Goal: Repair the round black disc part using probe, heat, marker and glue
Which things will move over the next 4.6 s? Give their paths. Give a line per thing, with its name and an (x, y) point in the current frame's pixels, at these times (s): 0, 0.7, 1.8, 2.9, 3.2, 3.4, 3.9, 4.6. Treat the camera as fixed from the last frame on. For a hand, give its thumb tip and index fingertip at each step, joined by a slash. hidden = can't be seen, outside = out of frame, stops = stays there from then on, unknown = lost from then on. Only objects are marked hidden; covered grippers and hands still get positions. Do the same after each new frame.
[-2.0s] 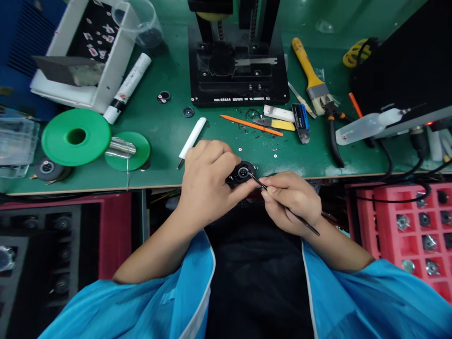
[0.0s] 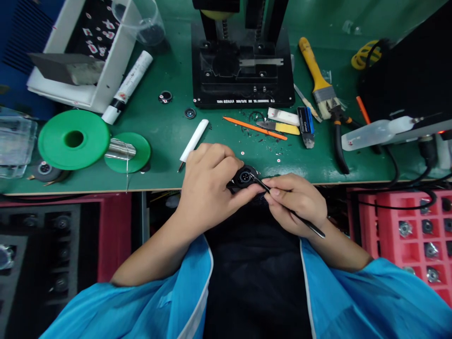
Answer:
black tweezers: (288, 207) (289, 206) (297, 196) (298, 194) (300, 191) (302, 192) (302, 192) (290, 201)
left hand: (261, 183)/(243, 173) (262, 183)/(244, 173) (266, 183)/(246, 167) (266, 184)/(243, 161) (266, 185)/(246, 160) (260, 182)/(249, 168) (260, 181)/(249, 158) (261, 176)/(244, 166)
right hand: (267, 196)/(267, 201) (266, 197)/(266, 200) (268, 190)/(273, 192) (270, 187)/(271, 197) (275, 183)/(277, 191) (271, 190)/(275, 189) (274, 184)/(275, 193) (265, 188)/(268, 201)

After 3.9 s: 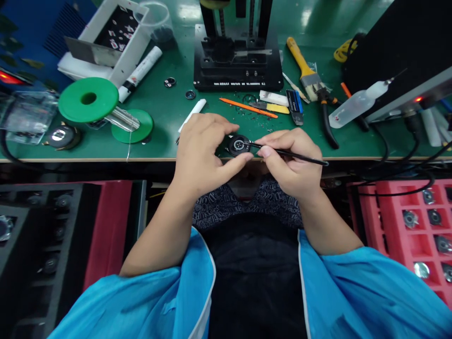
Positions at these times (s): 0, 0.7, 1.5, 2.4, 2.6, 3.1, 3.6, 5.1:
black tweezers: (288, 153) (279, 166) (281, 164) (281, 163) (280, 164) (281, 163) (280, 165) (277, 168)
left hand: (252, 153)/(242, 132) (253, 150)/(238, 143) (252, 150)/(238, 142) (253, 150)/(239, 141) (252, 150)/(240, 141) (253, 151)/(242, 141) (253, 151)/(244, 139) (251, 149)/(239, 143)
right hand: (263, 150)/(262, 155) (255, 156)/(257, 166) (257, 157)/(260, 161) (259, 157)/(260, 162) (258, 157)/(259, 163) (258, 157)/(257, 163) (258, 158)/(256, 163) (255, 159)/(255, 164)

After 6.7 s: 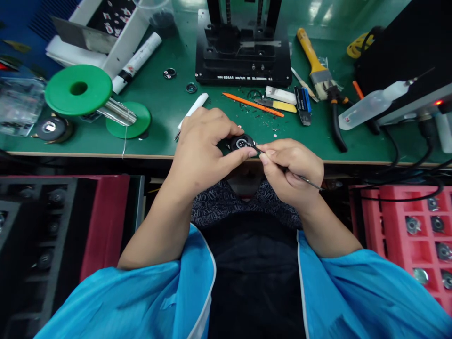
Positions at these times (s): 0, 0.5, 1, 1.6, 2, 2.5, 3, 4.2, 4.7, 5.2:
black tweezers: (285, 168) (281, 173) (288, 168) (283, 169) (295, 165) (295, 166) (290, 171) (293, 167) (288, 174) (293, 168)
left hand: (252, 146)/(243, 141) (251, 148)/(242, 143) (252, 150)/(244, 133) (251, 150)/(233, 140) (250, 153)/(245, 138) (259, 160)/(245, 137) (254, 155)/(246, 141) (252, 155)/(250, 138) stops

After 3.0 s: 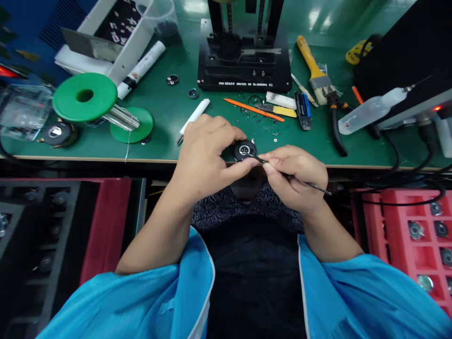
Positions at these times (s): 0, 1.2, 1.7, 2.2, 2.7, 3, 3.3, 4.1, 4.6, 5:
left hand: (255, 159)/(247, 146) (253, 159)/(251, 142) (251, 158)/(251, 143) (252, 158)/(253, 141) (251, 158)/(256, 142) (249, 157)/(255, 142) (249, 157)/(253, 141) (250, 158)/(252, 141) (259, 160)/(247, 141) (258, 158)/(241, 144)
right hand: (263, 167)/(267, 175) (264, 165)/(269, 176) (262, 170)/(265, 174) (263, 166)/(269, 176) (263, 164)/(269, 176) (260, 170)/(261, 174) (260, 170)/(262, 175) (262, 165)/(267, 175) (264, 165)/(269, 169) (264, 165)/(265, 165)

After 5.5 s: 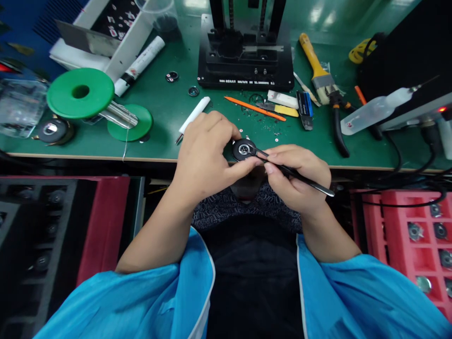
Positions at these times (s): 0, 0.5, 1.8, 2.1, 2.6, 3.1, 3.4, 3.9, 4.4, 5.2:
left hand: (257, 156)/(241, 146) (257, 156)/(241, 147) (258, 156)/(240, 146) (258, 157)/(239, 146) (256, 155)/(239, 146) (257, 155)/(238, 147) (259, 157)/(237, 145) (262, 165)/(245, 138) (264, 166)/(243, 143) (266, 165)/(237, 149)
right hand: (264, 167)/(263, 167) (263, 169)/(262, 172) (265, 169)/(264, 172) (264, 167)/(265, 168) (263, 167)/(263, 170) (263, 166)/(263, 168) (264, 165)/(264, 168) (270, 158)/(268, 156) (267, 162)/(266, 157) (267, 167)/(261, 167)

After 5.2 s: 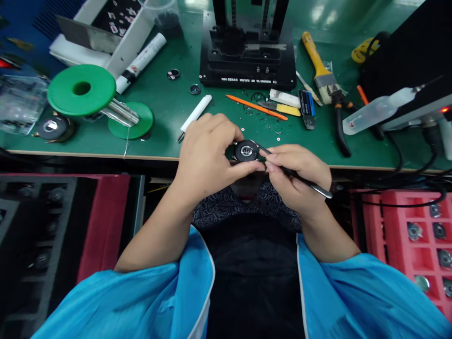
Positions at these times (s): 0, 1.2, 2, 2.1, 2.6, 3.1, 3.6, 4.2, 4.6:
round black disc part: (246, 151) (245, 150) (246, 150) (245, 150) (245, 151) (246, 150) (246, 150) (244, 149) (226, 135)
black tweezers: (293, 172) (296, 170) (292, 176) (292, 174) (291, 177) (285, 182) (292, 178) (306, 157) (313, 143)
left hand: (268, 164)/(239, 148) (264, 164)/(242, 148) (263, 163)/(240, 147) (263, 163)/(240, 147) (262, 163)/(241, 147) (262, 161)/(241, 147) (261, 163)/(242, 147) (261, 164)/(241, 145) (244, 147)/(223, 126)
right hand: (268, 166)/(263, 166) (267, 164)/(266, 163) (265, 165)/(264, 169) (266, 165)/(265, 168) (265, 166)/(262, 170) (262, 171)/(259, 173) (267, 167)/(263, 167) (287, 153)/(283, 140) (290, 148)/(291, 125)

